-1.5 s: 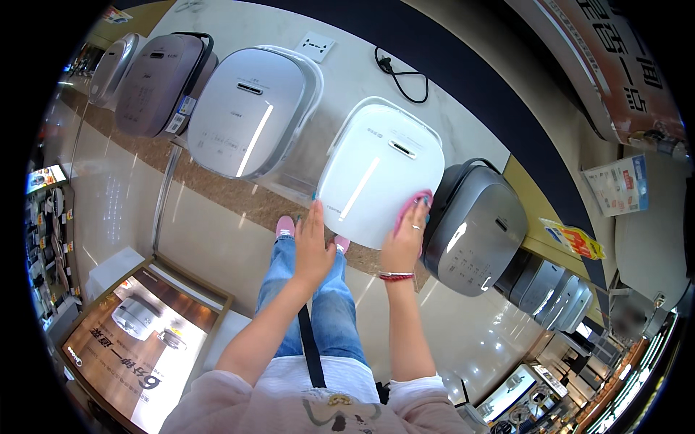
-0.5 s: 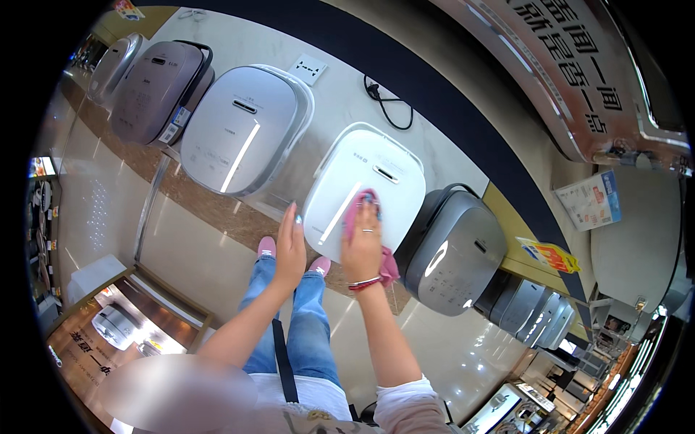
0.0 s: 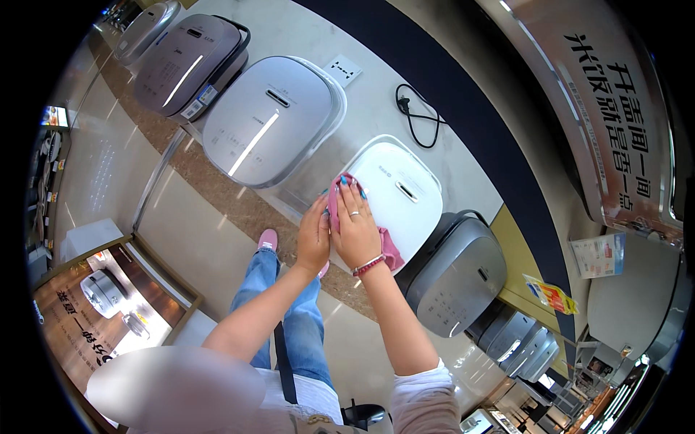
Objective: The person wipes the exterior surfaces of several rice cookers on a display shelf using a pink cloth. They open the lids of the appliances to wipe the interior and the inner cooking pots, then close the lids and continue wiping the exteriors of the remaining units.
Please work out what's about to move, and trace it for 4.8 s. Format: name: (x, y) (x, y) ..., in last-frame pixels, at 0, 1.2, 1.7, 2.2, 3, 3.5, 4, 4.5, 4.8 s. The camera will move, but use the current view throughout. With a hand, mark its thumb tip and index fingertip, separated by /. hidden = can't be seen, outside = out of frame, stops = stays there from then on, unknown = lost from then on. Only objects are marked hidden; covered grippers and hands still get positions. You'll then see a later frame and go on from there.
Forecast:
pink cloth: (361, 222) (423, 208) (408, 263) (362, 262) (348, 202) (348, 203) (354, 222) (347, 250) (350, 266)
left hand: (326, 216)/(328, 199) (327, 219)/(329, 200) (332, 221)/(333, 201) (332, 221)/(335, 199) (337, 247)/(326, 219) (339, 242)/(324, 217) (337, 262)/(324, 246) (355, 297)/(353, 280) (357, 324)/(358, 308)
right hand: (336, 218)/(341, 190) (428, 171)/(431, 172) (435, 236)/(438, 231) (346, 273)/(376, 257) (364, 168)/(377, 154) (349, 175)/(363, 166) (320, 210)/(333, 195) (307, 247)/(310, 232) (314, 276)/(314, 262)

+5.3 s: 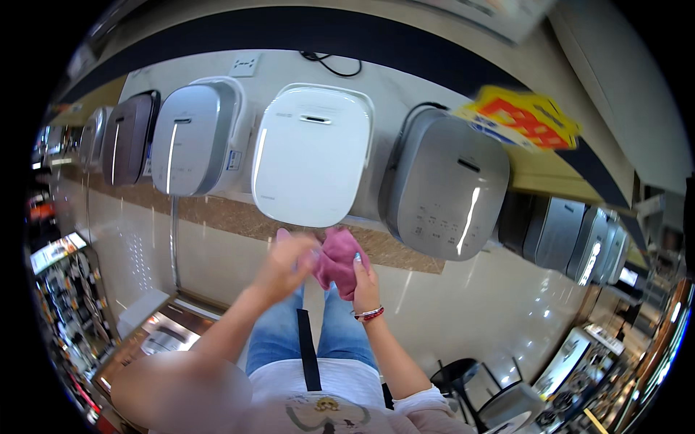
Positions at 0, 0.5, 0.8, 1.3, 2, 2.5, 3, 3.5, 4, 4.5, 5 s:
pink cloth: (340, 260) (352, 227) (354, 198) (369, 169) (323, 249) (358, 257) (311, 303) (311, 284) (375, 255) (401, 246) (386, 246)
left hand: (310, 257)/(314, 247) (262, 156)/(250, 144) (262, 157)/(250, 145) (269, 157)/(255, 146) (264, 160)/(258, 149) (270, 235)/(275, 231) (308, 300)/(310, 298) (305, 278)/(312, 276) (329, 266)/(340, 269) (340, 229)/(342, 227) (341, 211)/(343, 209)
right hand: (354, 259)/(347, 248) (354, 233)/(345, 221) (350, 202)/(348, 190) (369, 174)/(358, 166) (358, 233)/(349, 227) (376, 244)/(367, 242) (321, 288)/(313, 297) (332, 262)/(337, 259) (369, 255)/(375, 239) (396, 246)/(413, 224) (387, 237)/(398, 212)

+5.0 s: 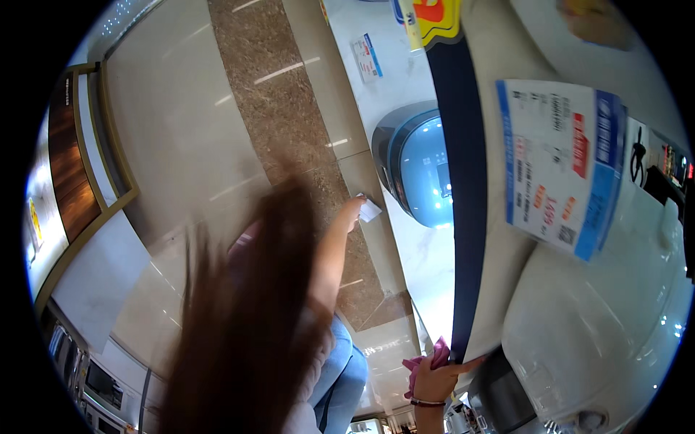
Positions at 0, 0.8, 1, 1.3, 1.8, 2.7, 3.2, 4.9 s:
pink cloth: (426, 362) (334, 406) (302, 420) (304, 422) (407, 389) (423, 348) (418, 348) (315, 423)
small blue and white price tag: (368, 209) (316, 379) (333, 409) (341, 415) (468, 369) (485, 343) (490, 344) (485, 348)
left hand: (369, 200)/(370, 198) (273, 272)/(267, 316) (292, 296)/(256, 344) (304, 296)/(275, 338) (275, 318)/(286, 321) (234, 323)/(245, 324) (253, 345)/(262, 344) (324, 421)/(326, 407)
right hand: (434, 353)/(486, 359) (357, 379)/(343, 367) (324, 391)/(309, 375) (333, 398)/(327, 377) (443, 378)/(445, 363) (459, 344)/(458, 338) (459, 344)/(459, 335) (324, 421)/(334, 405)

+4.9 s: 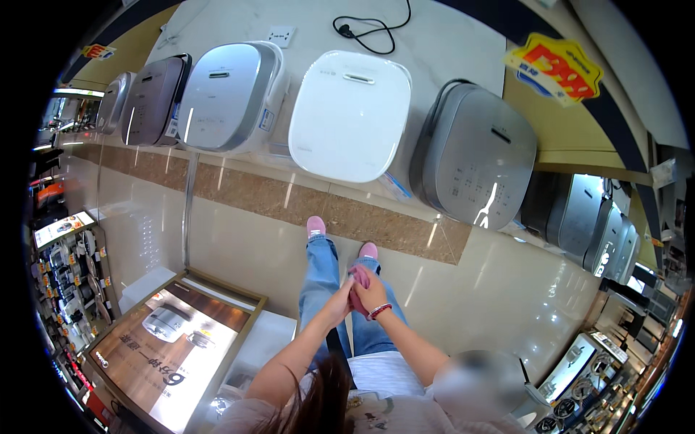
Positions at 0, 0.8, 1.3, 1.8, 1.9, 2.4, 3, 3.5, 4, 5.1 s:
pink cloth: (358, 288) (388, 192) (381, 160) (372, 169) (371, 170) (389, 168) (417, 123) (420, 149) (349, 248) (409, 97)
white rice cooker lid: (350, 117) (350, 117) (350, 117) (351, 121) (351, 121) (348, 110) (360, 42) (366, 25) stops
left hand: (351, 277)/(366, 280) (335, 163)/(347, 168) (329, 167)/(337, 172) (325, 163)/(337, 176) (324, 163)/(338, 179) (323, 154)/(309, 153) (321, 45)/(292, 21) (309, 56)/(280, 28) (349, 235)/(348, 219) (331, 239)/(335, 235)
right hand: (355, 280)/(354, 269) (395, 181)/(402, 161) (382, 169)/(385, 143) (373, 180)/(379, 151) (374, 181)/(379, 152) (392, 180)/(394, 146) (428, 117)/(438, 72) (436, 146)/(440, 109) (363, 225)/(358, 217) (408, 92)/(402, 93)

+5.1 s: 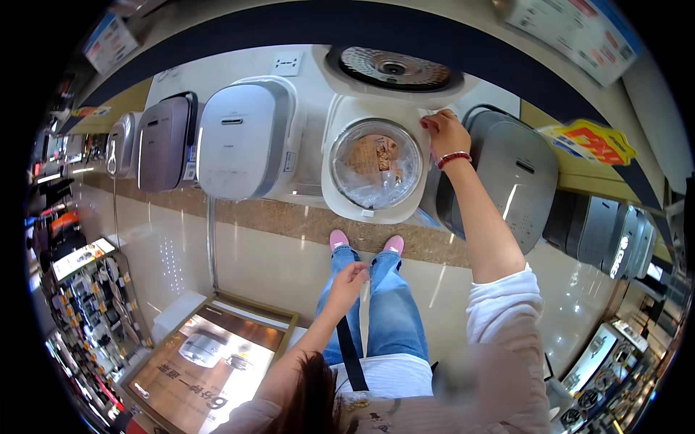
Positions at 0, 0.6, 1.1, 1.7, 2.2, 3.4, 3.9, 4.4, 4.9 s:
pink cloth: (432, 126) (425, 195) (372, 275) (357, 272) (338, 117) (291, 153) (313, 227) (306, 237) (291, 104)
left hand: (366, 271)/(369, 265) (362, 273)/(367, 266) (356, 269)/(359, 255) (366, 275)/(365, 250) (321, 137)/(340, 114) (302, 169)/(323, 153) (330, 246)/(339, 235) (305, 226)/(308, 225) (318, 68)/(293, 31)
right hand: (431, 121)/(425, 122) (428, 179)/(429, 176) (373, 258)/(372, 251) (373, 252)/(363, 242) (388, 272)/(380, 267) (361, 303)/(358, 298) (361, 307)/(358, 303) (406, 258)/(401, 251) (455, 91)/(479, 62)

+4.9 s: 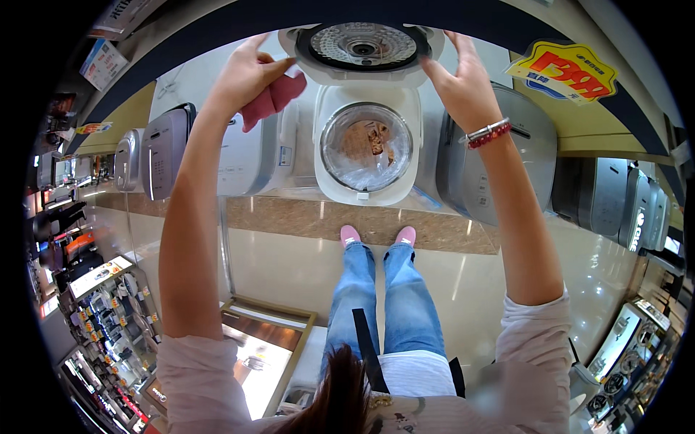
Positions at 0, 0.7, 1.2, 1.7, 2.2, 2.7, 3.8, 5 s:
pink cloth: (273, 98) (305, 214) (334, 234) (332, 242) (332, 243) (362, 289) (496, 207) (478, 133)
white rice cooker lid: (363, 50) (359, 122) (364, 141) stops
left hand: (292, 60)/(267, 31) (311, 178)/(287, 148) (327, 194)/(310, 177) (336, 209)/(311, 181) (329, 209)/(310, 187) (361, 272)/(369, 274) (489, 217)/(493, 190) (472, 142)/(475, 117)
right hand: (423, 58)/(445, 28) (412, 187)/(433, 160) (395, 199)/(419, 185) (395, 202)/(418, 186) (399, 214)/(424, 197) (365, 297)/(366, 296) (520, 215)/(530, 202) (505, 221)/(526, 204)

